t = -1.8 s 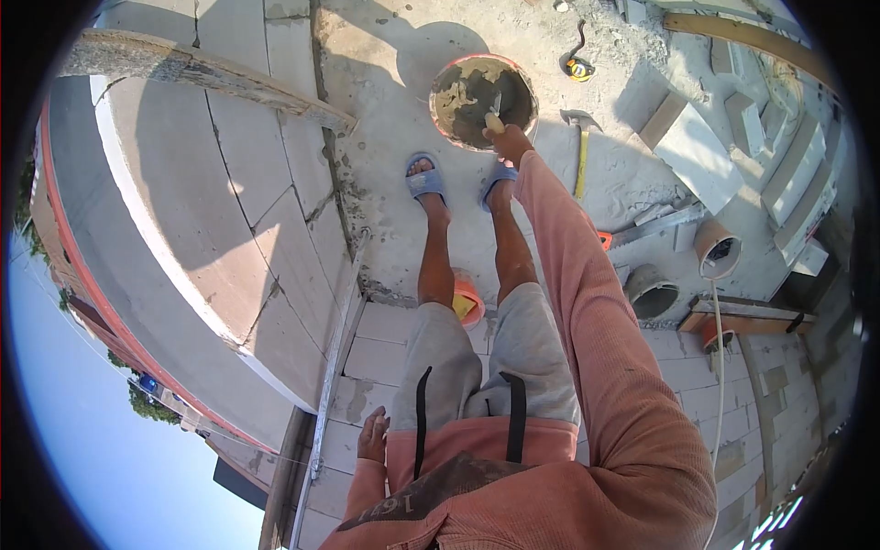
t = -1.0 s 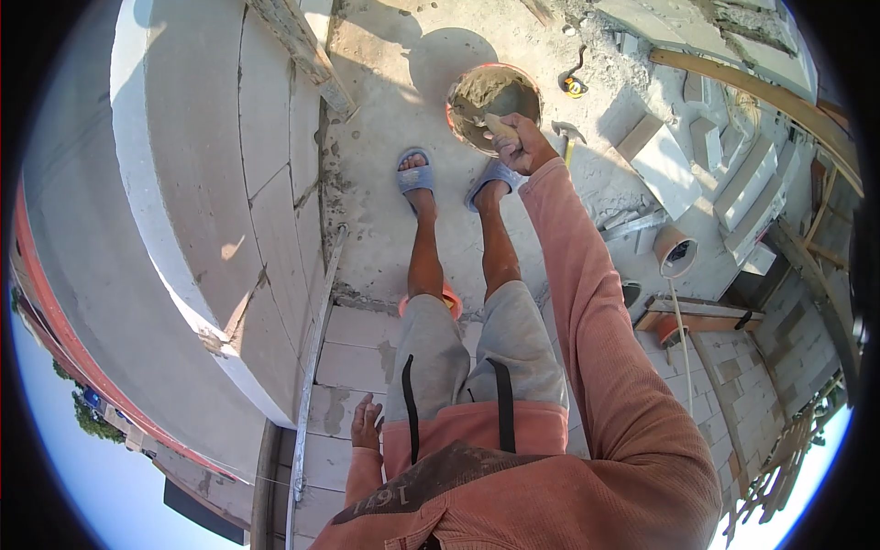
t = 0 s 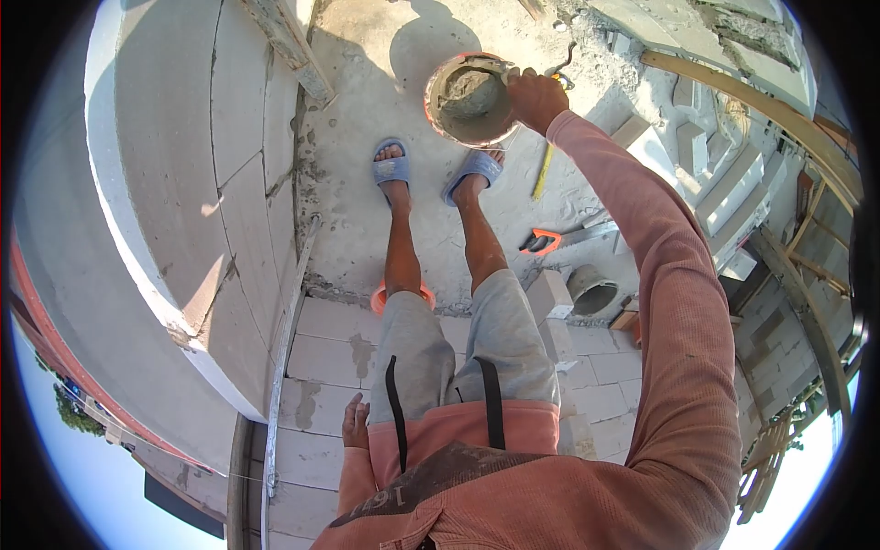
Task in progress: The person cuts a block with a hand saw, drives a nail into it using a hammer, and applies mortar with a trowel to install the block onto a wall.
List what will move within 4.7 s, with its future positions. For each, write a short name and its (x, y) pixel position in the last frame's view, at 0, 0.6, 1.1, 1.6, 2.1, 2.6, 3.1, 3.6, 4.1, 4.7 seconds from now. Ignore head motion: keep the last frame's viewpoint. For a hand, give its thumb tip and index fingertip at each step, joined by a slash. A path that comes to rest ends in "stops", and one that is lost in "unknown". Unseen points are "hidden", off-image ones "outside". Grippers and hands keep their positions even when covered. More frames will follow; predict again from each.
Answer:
orange mortar bucket: (472, 99) (472, 99) (474, 101) (489, 101) (488, 85) (532, 203) (563, 324) (678, 406) (541, 487) (423, 479)
wooden-handled trowel: (492, 71) (475, 68) (496, 92) (493, 110) (509, 91) (559, 199) (620, 377) (674, 470) (611, 534) outside
left hand: (360, 406)/(359, 396) (372, 302)/(364, 288) (458, 140)/(451, 137) (458, 123)/(438, 118) (470, 115)/(466, 117) (471, 234)/(461, 220) (487, 370)/(493, 316) (595, 456)/(597, 421) (476, 502)/(462, 472) (360, 495)/(317, 448)
right hand: (520, 95)/(519, 90) (475, 91)/(476, 89) (520, 118)/(524, 107) (494, 112)/(487, 120) (508, 126)/(518, 121) (549, 244)/(552, 234) (596, 412)/(602, 386) (641, 488)/(667, 457) (600, 532)/(630, 501) outside

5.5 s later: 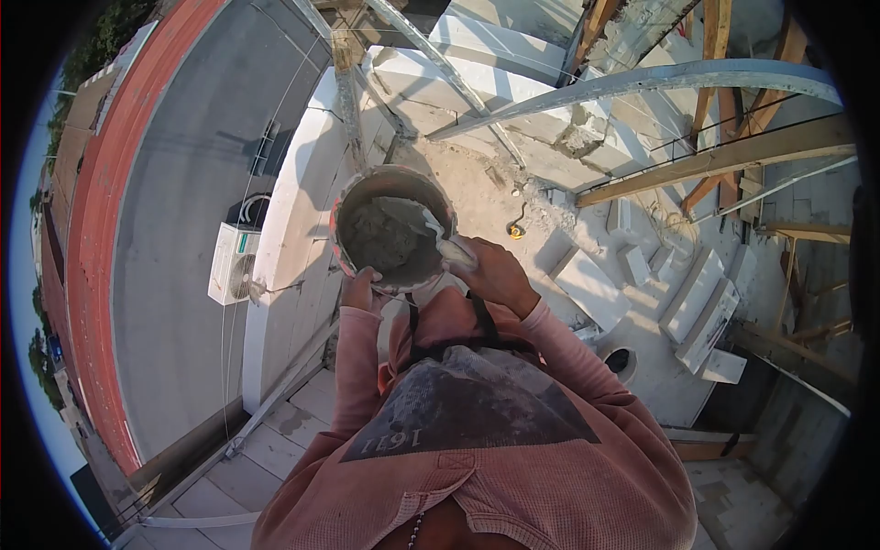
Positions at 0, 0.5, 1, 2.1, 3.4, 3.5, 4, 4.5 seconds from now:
orange mortar bucket: (393, 228) (402, 233) (414, 228) (408, 238) (312, 292) (312, 292) (317, 283) (323, 276)
wooden-handled trowel: (433, 228) (447, 215) (463, 219) (461, 223) (327, 297) (326, 302) (327, 294) (339, 292)
left hand: (374, 275)/(374, 258) (392, 280)/(392, 272) (399, 273)/(399, 268) (402, 280)/(398, 276) (310, 323)/(312, 324) (309, 323)/(312, 324) (310, 316)/(312, 315) (307, 304)/(312, 306)
right hand: (449, 266)/(454, 241) (474, 251)/(472, 229) (486, 256)/(486, 229) (484, 253)/(485, 238) (340, 336)/(353, 312) (337, 339)/(349, 315) (334, 332)/(347, 309) (340, 329)/(355, 306)

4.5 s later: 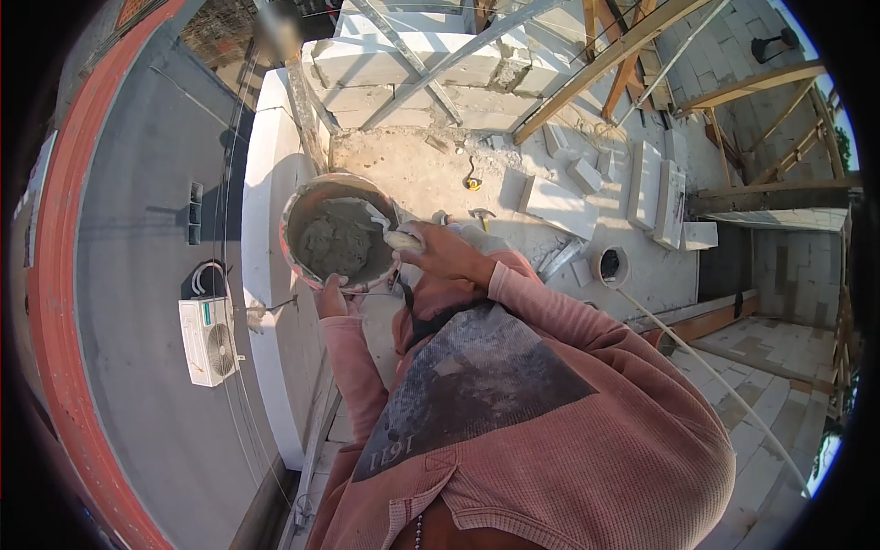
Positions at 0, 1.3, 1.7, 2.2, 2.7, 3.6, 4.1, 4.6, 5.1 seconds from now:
orange mortar bucket: (342, 234) (444, 163) (488, 147) (509, 149) (534, 142) (529, 143) (524, 131) (505, 138) (495, 130)
wooden-handled trowel: (380, 221) (503, 157) (540, 144) (559, 143) (553, 155) (566, 152) (568, 149) (577, 145) (547, 139)
left hand: (334, 272)/(338, 275) (437, 204)/(422, 195) (482, 187)/(466, 174) (496, 179)/(487, 171) (520, 166)/(504, 155) (512, 167)/(506, 160) (509, 157)/(503, 159) (495, 167)/(482, 160) (480, 157)/(472, 158)
right hand: (397, 258)/(399, 235) (524, 187)/(516, 175) (560, 169)/(550, 166) (575, 168)/(568, 163) (568, 184)/(561, 172) (588, 175)/(573, 172) (596, 163)/(583, 176) (602, 161)/(587, 167) (572, 155)/(560, 163)

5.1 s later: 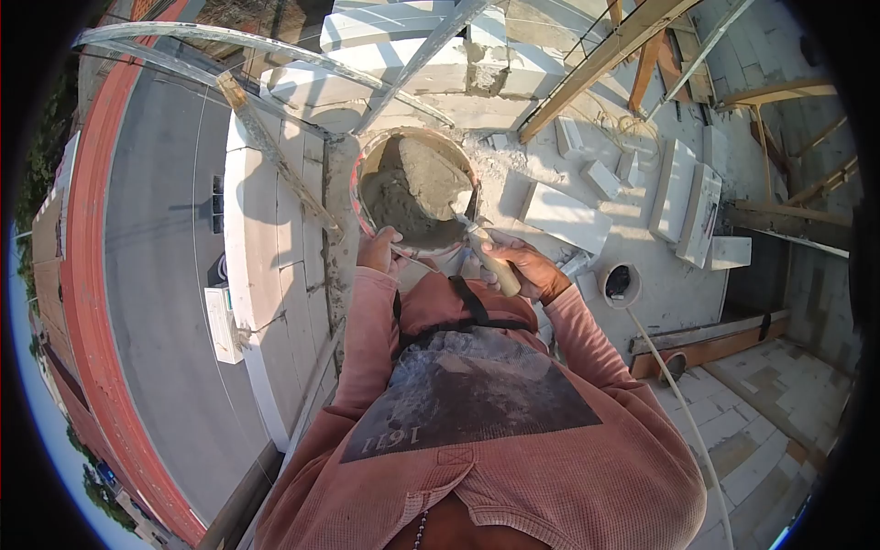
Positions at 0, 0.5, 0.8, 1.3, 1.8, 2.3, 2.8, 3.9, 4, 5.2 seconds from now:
orange mortar bucket: (417, 191) (406, 180) (420, 188) (439, 228) (441, 217) (443, 206) (453, 183) (451, 197) (450, 201) (449, 187)
wooden-handled trowel: (461, 214) (454, 202) (510, 146) (533, 93) (553, 101) (526, 174) (478, 195) (510, 92) (496, 104) (476, 208)
left hand: (392, 230)/(388, 228) (378, 219)/(374, 210) (396, 221)/(394, 210) (425, 256)/(419, 246) (427, 248)/(419, 237) (428, 231)/(421, 220) (433, 207)/(418, 178) (432, 224)/(422, 209) (432, 229)/(420, 214) (428, 215)/(420, 202)
right hand: (489, 238)/(477, 243) (485, 230)/(462, 238) (528, 175)/(510, 174) (519, 111)/(536, 103) (535, 121)/(553, 112) (512, 197)/(524, 187) (481, 215)/(487, 206) (501, 116)/(514, 103) (491, 127)/(502, 114) (494, 213)/(483, 225)

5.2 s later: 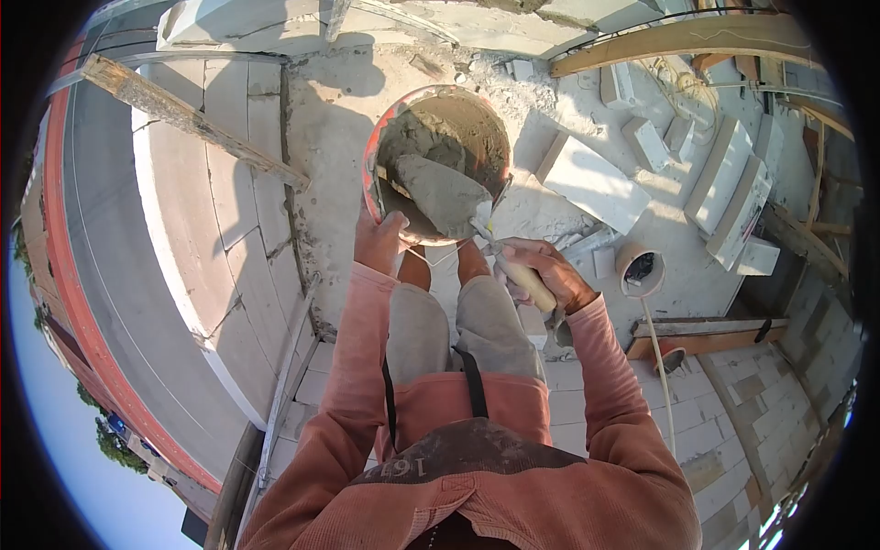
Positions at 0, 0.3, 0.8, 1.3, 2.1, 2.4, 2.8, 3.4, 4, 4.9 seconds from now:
orange mortar bucket: (437, 165) (426, 163) (410, 196) (405, 190) (442, 166) (436, 157) (432, 169) (425, 184) (435, 165) (466, 136)
wooden-handled trowel: (480, 225) (513, 132) (465, 46) (461, 30) (473, 206) (513, 197) (670, 11) outside (639, 78) (536, 200)
left hand: (399, 216)/(388, 189) (397, 219)/(379, 186) (384, 248)/(371, 224) (379, 242)/(367, 216) (401, 211)/(386, 165) (402, 208)/(395, 179) (397, 219)/(389, 197) (392, 234)/(377, 201) (402, 218)/(393, 188) (425, 186)/(416, 158)
right hand: (510, 247)/(488, 253) (549, 180)/(512, 167) (473, 97)/(489, 65) (466, 77)/(479, 44) (481, 241)/(475, 244) (560, 238)/(524, 229) (668, 62)/(662, 56) (646, 37)/(653, 28) (661, 146)/(639, 129) (585, 245)/(545, 238)

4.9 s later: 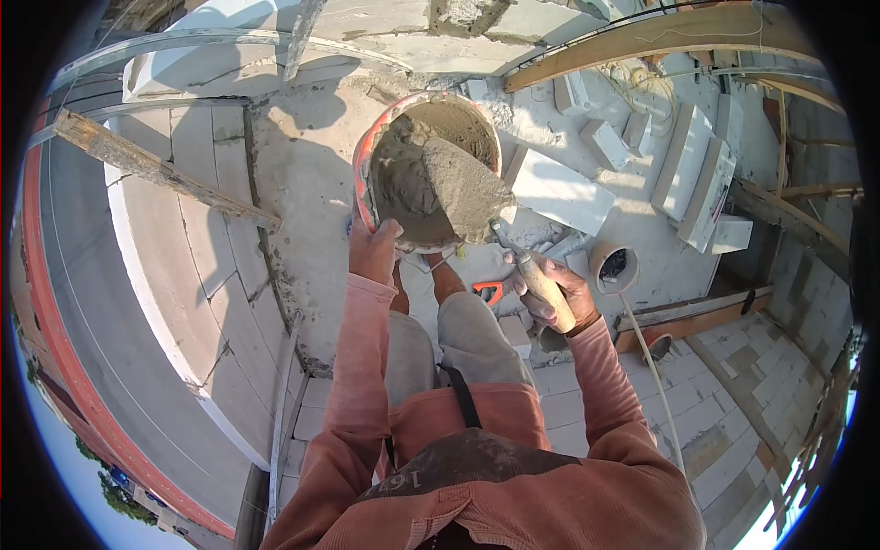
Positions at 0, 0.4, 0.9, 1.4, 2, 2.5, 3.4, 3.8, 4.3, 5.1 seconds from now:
orange mortar bucket: (426, 170) (413, 190) (391, 216) (386, 218) (406, 203) (415, 196) (392, 235) (383, 214) (389, 202) (396, 214)
wooden-handled trowel: (498, 225) (606, 26) outside (635, 41) (484, 219) (484, 251) (618, 34) (522, 162) (411, 237) (405, 254)
left hand: (393, 224)/(381, 197) (383, 245)/(371, 213) (367, 269)/(353, 243) (362, 275)/(342, 241) (376, 256)/(352, 209) (383, 253)/(371, 217) (365, 287)/(350, 257) (361, 267)/(342, 235) (369, 257)/(340, 215) (364, 262)/(329, 215)
right hand: (549, 262)/(510, 260) (598, 73)/(607, 54) (598, 9)/(599, 1) (600, 76)/(616, 74) (489, 252)/(496, 249) (527, 272)/(505, 274) (597, 61)/(598, 71) (556, 217)/(533, 203) (417, 278)/(422, 254) (422, 283)/(425, 276)

